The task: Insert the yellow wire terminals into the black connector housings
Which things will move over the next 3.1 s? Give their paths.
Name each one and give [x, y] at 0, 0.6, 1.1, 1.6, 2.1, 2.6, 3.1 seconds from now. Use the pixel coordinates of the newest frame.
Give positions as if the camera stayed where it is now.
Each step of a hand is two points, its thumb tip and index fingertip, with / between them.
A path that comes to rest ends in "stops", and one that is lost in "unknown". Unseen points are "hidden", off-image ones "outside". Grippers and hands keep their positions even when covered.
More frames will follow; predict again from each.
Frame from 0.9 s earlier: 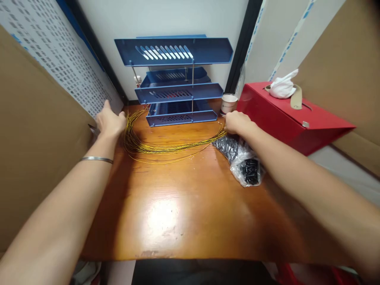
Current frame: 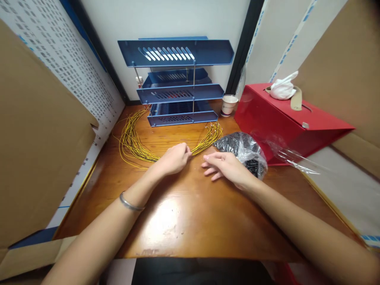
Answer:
bundle of yellow and black wires: [145, 156] [142, 161] [144, 161] [139, 159] [138, 163] [131, 153] [134, 150]
left hand: [191, 153]/[189, 157] [195, 148]/[190, 153] [197, 157]/[191, 161] [191, 148]/[189, 154] [188, 151]/[184, 160] [201, 116]/[201, 106] [203, 110]/[200, 111]
right hand: [203, 157]/[204, 163] [196, 136]/[196, 135] [203, 133]/[207, 149] [218, 149]/[218, 155] [196, 131]/[196, 132] [209, 125]/[205, 127] [216, 119]/[212, 122]

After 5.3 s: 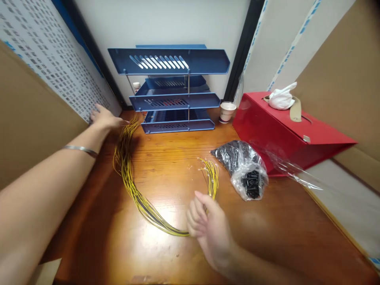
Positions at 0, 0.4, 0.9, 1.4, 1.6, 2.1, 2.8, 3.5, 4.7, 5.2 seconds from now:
bundle of yellow and black wires: [141, 204] [128, 189] [110, 193] [115, 192] [117, 193] [118, 193] [118, 193] [119, 194] [122, 199] [120, 197]
yellow and black wire lead: hidden hidden hidden hidden hidden hidden hidden [204, 179] [210, 175] [144, 198]
right hand: [195, 192]/[207, 221] [202, 159]/[207, 177] [196, 173]/[195, 181] [211, 178]/[209, 179] [201, 174]/[197, 173] [199, 176]/[197, 179] [201, 147]/[203, 149] [208, 147]/[209, 147] [211, 169]/[210, 168] [217, 161]/[215, 164]

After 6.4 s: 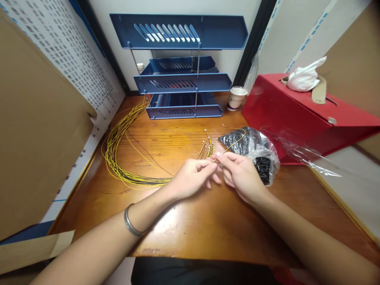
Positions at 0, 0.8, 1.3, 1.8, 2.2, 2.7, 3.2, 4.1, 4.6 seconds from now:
yellow and black wire lead: [172, 174] [221, 158] [240, 146] [268, 150] [280, 164] [322, 160] [326, 196] [319, 238] [332, 246]
left hand: [221, 164]/[220, 180] [221, 166]/[221, 180] [219, 166]/[219, 181] [216, 163]/[216, 180] [217, 164]/[216, 180] [217, 164]/[218, 175] [216, 159]/[212, 160] [210, 162]/[211, 162] [213, 149]/[211, 151]
right hand: [217, 150]/[214, 159] [226, 147]/[220, 154] [215, 154]/[211, 158] [216, 155]/[210, 157] [219, 152]/[217, 146] [240, 144]/[237, 147] [238, 144]/[233, 146] [201, 180]/[209, 150] [231, 152]/[222, 154]

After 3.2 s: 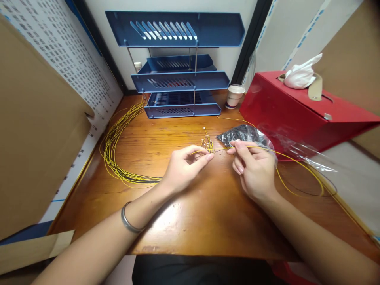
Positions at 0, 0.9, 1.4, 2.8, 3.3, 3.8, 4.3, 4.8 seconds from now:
yellow and black wire lead: [322, 190] [315, 232] [328, 239] [262, 211] [262, 212] [258, 214] [261, 215] [260, 216]
small black connector housing: hidden hidden hidden hidden [229, 155] [222, 153] [223, 151] [218, 153]
left hand: [214, 156]/[211, 158] [209, 160]/[210, 160] [211, 146]/[210, 149] [208, 147]/[209, 148] [210, 150]/[208, 155] [210, 156]/[206, 163] [211, 157]/[206, 164] [212, 160]/[203, 168]
right hand: [236, 141]/[231, 143] [200, 177]/[208, 148] [229, 149]/[220, 151] [255, 163]/[254, 166] [231, 153]/[233, 152] [222, 150]/[222, 148] [221, 155]/[216, 145] [221, 157]/[217, 154]

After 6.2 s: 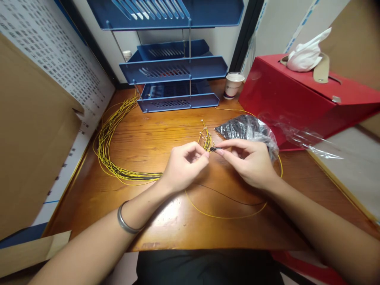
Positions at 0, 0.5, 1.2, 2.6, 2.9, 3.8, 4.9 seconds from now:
yellow and black wire lead: [261, 208] [261, 208] [263, 209] [261, 210] [259, 207] [256, 200] [260, 195]
left hand: [212, 155]/[205, 162] [210, 157]/[204, 163] [211, 152]/[207, 159] [212, 154]/[210, 155] [212, 154]/[212, 156] [213, 152]/[213, 156] [212, 152]/[212, 161]

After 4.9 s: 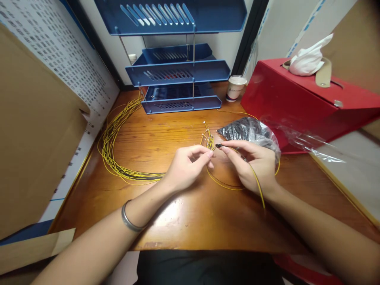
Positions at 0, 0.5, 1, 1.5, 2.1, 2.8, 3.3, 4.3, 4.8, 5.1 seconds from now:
yellow and black wire lead: [262, 197] [265, 194] [250, 190] [260, 193] [248, 194] [256, 198] [263, 190] [256, 197] stops
small black connector housing: [218, 146] [219, 144] [216, 148] [221, 144] [216, 149] [217, 147] [227, 139] [218, 146] stops
right hand: [222, 150]/[218, 147] [224, 148]/[220, 145] [222, 150]/[218, 147] [224, 149]/[221, 146] [221, 151]/[217, 148] [224, 148]/[221, 145] [229, 146]/[225, 142] [223, 149]/[218, 146] [222, 149]/[217, 147] [224, 148]/[220, 145]

